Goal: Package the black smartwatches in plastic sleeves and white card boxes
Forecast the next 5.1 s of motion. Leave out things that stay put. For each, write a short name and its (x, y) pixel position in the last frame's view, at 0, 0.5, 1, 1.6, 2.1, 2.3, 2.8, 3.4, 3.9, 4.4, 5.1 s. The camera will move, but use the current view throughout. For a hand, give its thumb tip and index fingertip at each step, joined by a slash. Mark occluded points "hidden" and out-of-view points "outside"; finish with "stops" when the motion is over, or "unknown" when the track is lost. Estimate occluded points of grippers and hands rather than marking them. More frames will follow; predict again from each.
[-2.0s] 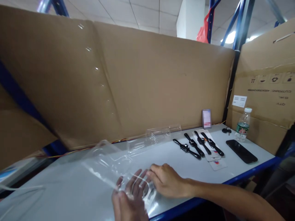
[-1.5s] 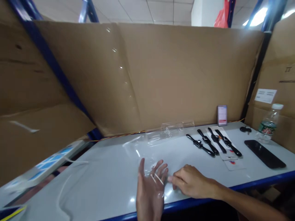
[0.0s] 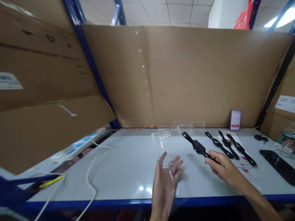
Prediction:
black watch-shaped tool: (199, 148) (168, 161) (165, 162) (165, 162) (165, 161) (167, 160) (170, 162) (169, 161) (169, 161) (167, 162) (165, 161)
left hand: (159, 160)/(166, 152) (163, 161)/(172, 155) (163, 161)/(175, 159) (162, 162)/(175, 157) (162, 163)/(172, 158) (165, 163)/(172, 158) (168, 161)/(173, 158) (165, 161)/(173, 156) (166, 161)/(174, 156) (164, 162)/(175, 156) (160, 160)/(167, 153)
right hand: (203, 158)/(209, 165) (181, 174)/(173, 167) (160, 189)/(166, 173) (172, 193)/(167, 171) (162, 188)/(160, 165) (165, 180)/(162, 162) (164, 173)/(164, 165) (177, 167)/(171, 153) (177, 172)/(168, 159) (177, 178)/(171, 173) (175, 186)/(173, 178)

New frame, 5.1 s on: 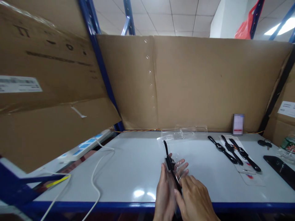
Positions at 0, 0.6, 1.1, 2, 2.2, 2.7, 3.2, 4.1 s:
left hand: (165, 162)/(171, 156) (166, 162)/(172, 154) (169, 163)/(179, 161) (173, 164)/(177, 160) (172, 164)/(178, 160) (171, 164)/(178, 161) (173, 164)/(178, 160) (168, 162)/(172, 156)
right hand: (180, 189)/(177, 182) (185, 181)/(180, 178) (174, 194)/(172, 175) (198, 186)/(189, 184) (198, 186)/(189, 187) (197, 186)/(191, 190) (197, 186)/(192, 193) (185, 181)/(179, 182)

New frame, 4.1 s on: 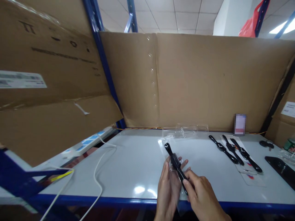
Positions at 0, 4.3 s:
clear plastic blister sleeve: (173, 167) (162, 168)
black watch-shaped tool: (175, 162) (160, 168)
white printed product card: (244, 159) (239, 147)
left hand: (169, 160)/(173, 155) (151, 168)/(163, 156)
right hand: (186, 180)/(180, 180) (258, 165)/(255, 164)

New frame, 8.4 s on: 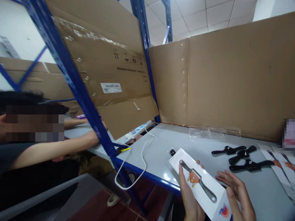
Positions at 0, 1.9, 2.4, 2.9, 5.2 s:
white printed product card: (201, 184) (197, 160) (200, 157) (203, 154) (188, 135)
left hand: (183, 165)/(194, 162) (183, 158)/(187, 151) unknown

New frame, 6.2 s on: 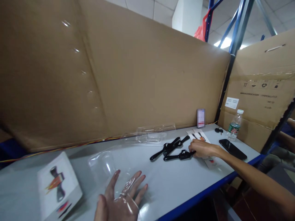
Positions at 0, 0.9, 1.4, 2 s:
black watch-shaped tool: (184, 155) (161, 174) (159, 176) (138, 179)
clear plastic blister sleeve: hidden (135, 190) (148, 199) (144, 191)
right hand: (197, 152)/(194, 154) (181, 177)/(176, 175) (168, 154)/(169, 155) (139, 157)/(141, 155)

